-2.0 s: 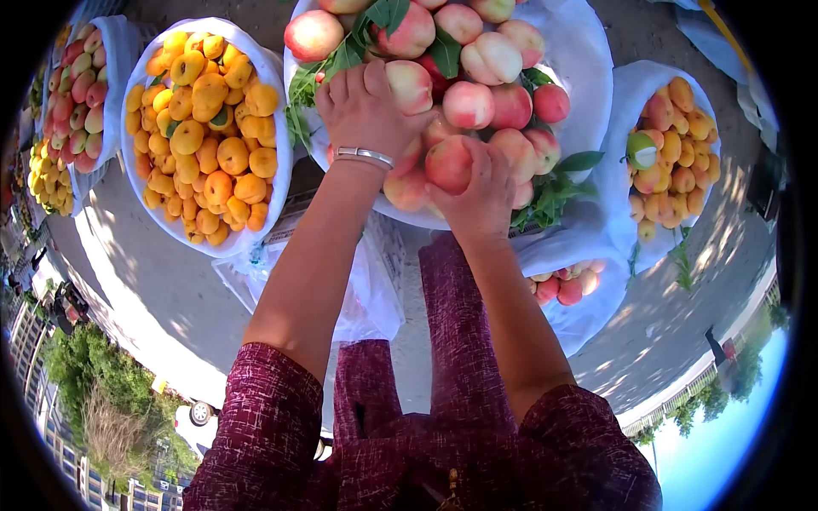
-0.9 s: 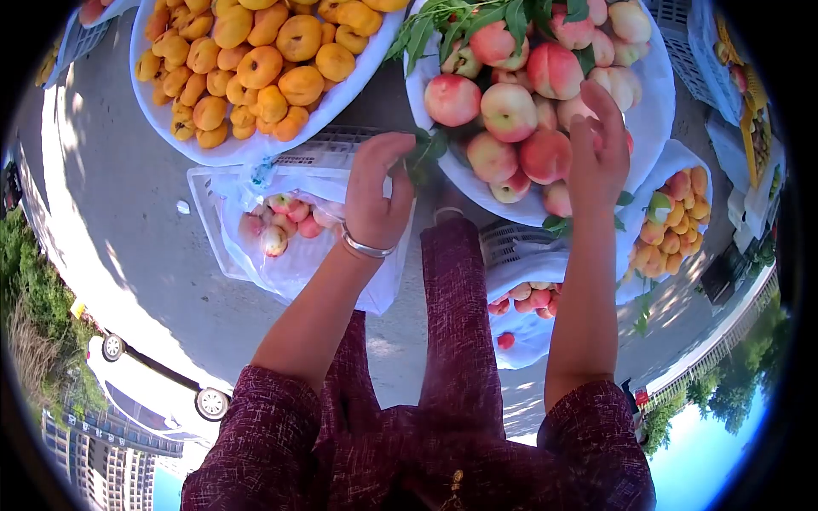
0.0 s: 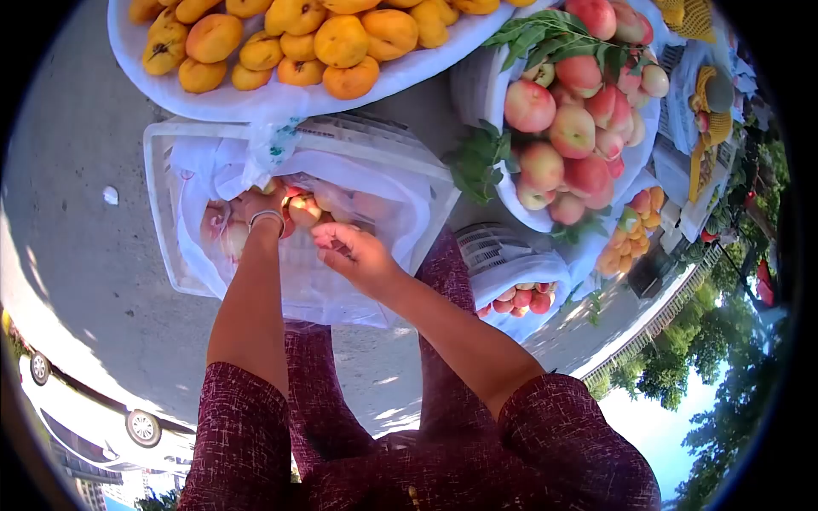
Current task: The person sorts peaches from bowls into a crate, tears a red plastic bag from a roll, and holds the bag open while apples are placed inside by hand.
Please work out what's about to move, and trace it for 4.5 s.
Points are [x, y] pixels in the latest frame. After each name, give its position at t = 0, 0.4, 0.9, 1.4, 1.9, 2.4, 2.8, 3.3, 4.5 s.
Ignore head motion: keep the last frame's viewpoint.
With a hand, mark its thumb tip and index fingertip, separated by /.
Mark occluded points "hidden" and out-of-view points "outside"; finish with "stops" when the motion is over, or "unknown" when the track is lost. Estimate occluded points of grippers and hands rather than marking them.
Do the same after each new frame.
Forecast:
deep red creased peach: [578, 74] [597, 103] [589, 111] [577, 108] [581, 107] [601, 109] stops
pink peach with green patch: hidden [264, 197] [320, 252] [522, 102] [544, 56] stops
orange-pink peach: hidden hidden hidden hidden hidden hidden hidden [275, 230] [328, 265]
left hand: [283, 182]/[236, 181] [282, 200]/[237, 187] [348, 263]/[300, 236] [548, 143]/[510, 59] [562, 87]/[542, 26] [509, 77]/[501, 23] [328, 265]/[328, 260] [214, 270]/[206, 253] [216, 236]/[205, 207]
right hand: [323, 256]/[319, 236] [605, 110]/[641, 102] [623, 140]/[632, 103] [626, 139]/[618, 102] [622, 141]/[632, 103] [625, 145]/[644, 109] [380, 314]/[371, 300] [270, 243]/[265, 227] [350, 273]/[322, 232]

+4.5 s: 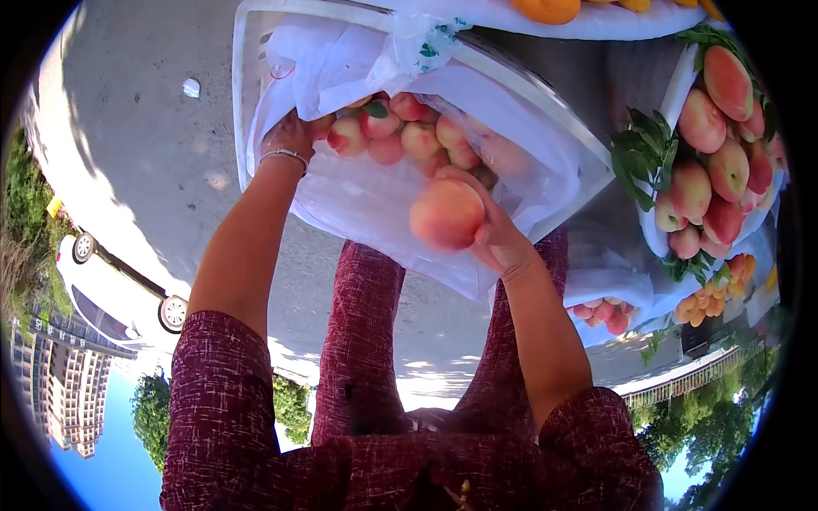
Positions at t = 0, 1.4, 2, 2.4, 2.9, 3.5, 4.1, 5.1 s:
red peach: [722, 220] [722, 220] [722, 220] [722, 220] [722, 220] [723, 218] [698, 213] [701, 213]
orange-pink peach: [446, 215] [691, 257] [678, 253] stops
large pink and cream peach: [311, 124] [751, 215] [750, 233] [740, 238] [737, 230] [746, 237] [734, 225] [730, 222]
yellow and red peach: [690, 190] [690, 190] [690, 190] [690, 190] [690, 190] [691, 193] [685, 179] [684, 175]
left hand: [307, 144]/[301, 111] [752, 254]/[772, 201] [749, 264]/[773, 234] [744, 263]/[765, 247] [700, 229]/[711, 185] [694, 216]/[710, 173] [679, 208]/[708, 157] [440, 228]/[455, 219]
right hand: [479, 237]/[449, 172] [686, 280]/[694, 250] [662, 279]/[687, 261] [694, 290]/[720, 285] [735, 258]/[764, 259] [722, 256]/[755, 237] [702, 245]/[736, 222] [566, 319]/[565, 286]

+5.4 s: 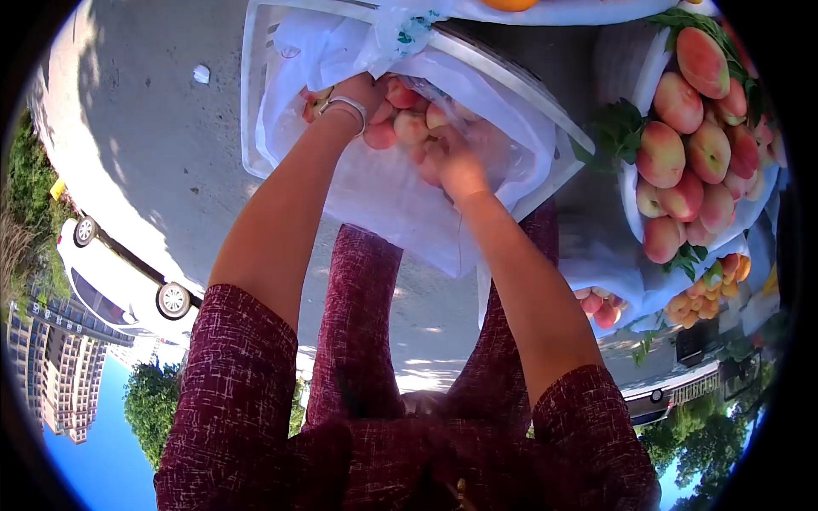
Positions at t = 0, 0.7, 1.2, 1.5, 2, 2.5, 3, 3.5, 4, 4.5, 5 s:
large blushed peach: hidden hidden hidden [458, 115] [413, 155] [636, 109] [749, 112] [724, 123] [739, 130] stops
large yellow-pink peach: hidden hidden hidden hidden [459, 158] [672, 262] [739, 226] [737, 193] stops
left hand: [382, 83]/[376, 89] [478, 111]/[444, 101] [481, 113]/[442, 101] [477, 121]/[443, 106] [403, 166]/[416, 138] [718, 155]/[649, 98] unknown
right hand: [433, 145]/[433, 142] [487, 127]/[494, 108] [483, 148]/[488, 121] [478, 163]/[472, 134] [451, 163]/[457, 126] [714, 322]/[687, 246] [745, 267]/[765, 251] [745, 225]/[768, 226] [738, 235]/[772, 230] [452, 195]/[448, 185] [552, 130]/[556, 103]

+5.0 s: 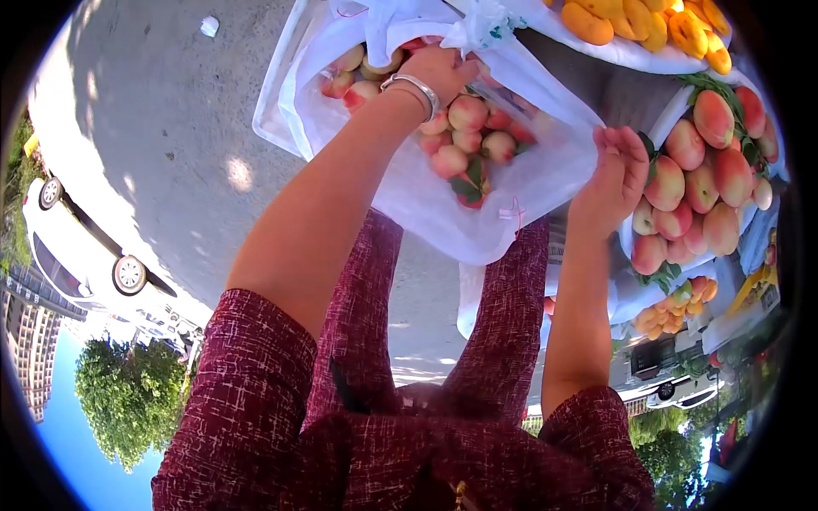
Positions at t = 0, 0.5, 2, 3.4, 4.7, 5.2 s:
red and cream peach: hidden [432, 92] [422, 168] [753, 163] hidden hidden
pink peach: hidden [516, 149] [524, 223] [743, 202] hidden hidden
left hand: [480, 72]/[457, 68] [441, 95]/[440, 86] [453, 182]/[410, 147] [752, 184]/[769, 159] [430, 84]/[418, 58] [445, 146]/[446, 124]
right hand: [600, 148]/[609, 128] [529, 112]/[526, 109] [546, 244]/[529, 212] [748, 218]/[760, 222] [463, 129]/[462, 101] [471, 127]/[467, 109]

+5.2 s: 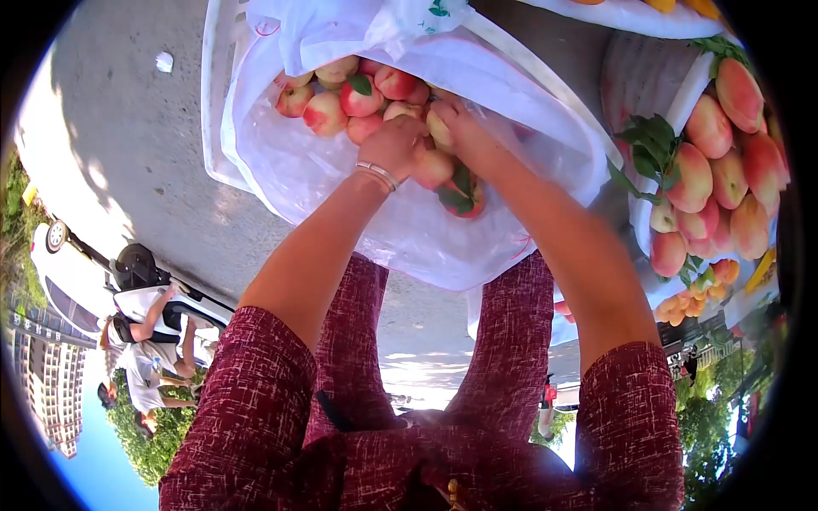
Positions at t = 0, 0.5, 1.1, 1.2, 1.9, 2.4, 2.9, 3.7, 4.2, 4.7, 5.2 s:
pale yellow peach: [442, 125] [472, 198] [775, 254] hidden hidden hidden hidden hidden hidden hidden hidden
rosy red peach: [406, 134] [425, 152] [740, 236] hidden hidden hidden hidden hidden hidden hidden hidden
left hand: [422, 156]/[420, 128] [440, 171]/[444, 153] unknown
right hand: [446, 131]/[440, 108] [474, 227]/[481, 179] unknown

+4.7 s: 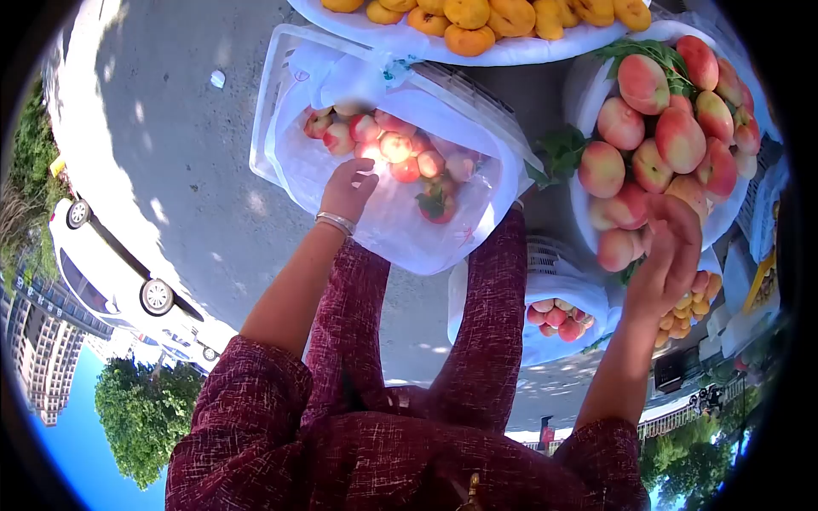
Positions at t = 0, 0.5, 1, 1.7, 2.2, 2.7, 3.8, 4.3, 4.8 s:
red and green peach: hidden hidden hidden hidden [340, 117] [576, 243] [612, 235] [615, 236] [621, 243]
red and yellow peach: hidden hidden hidden hidden [408, 192] [644, 298] [652, 281] [651, 275] [645, 274]
left hand: [374, 180]/[369, 167] [330, 95]/[324, 88] [283, 52]/[285, 38] [363, 84]/[355, 72] [357, 125]/[346, 101] [604, 288]/[620, 230] [630, 272]/[662, 238] [626, 275]/[664, 240] [568, 253]/[605, 214]
right hand: [662, 228]/[665, 200] [372, 109]/[373, 110] [371, 77]/[369, 68] [387, 77]/[404, 75] [395, 208]/[422, 176] [642, 304]/[648, 295] [642, 277]/[660, 286] [634, 278]/[663, 279] [627, 283]/[664, 283]

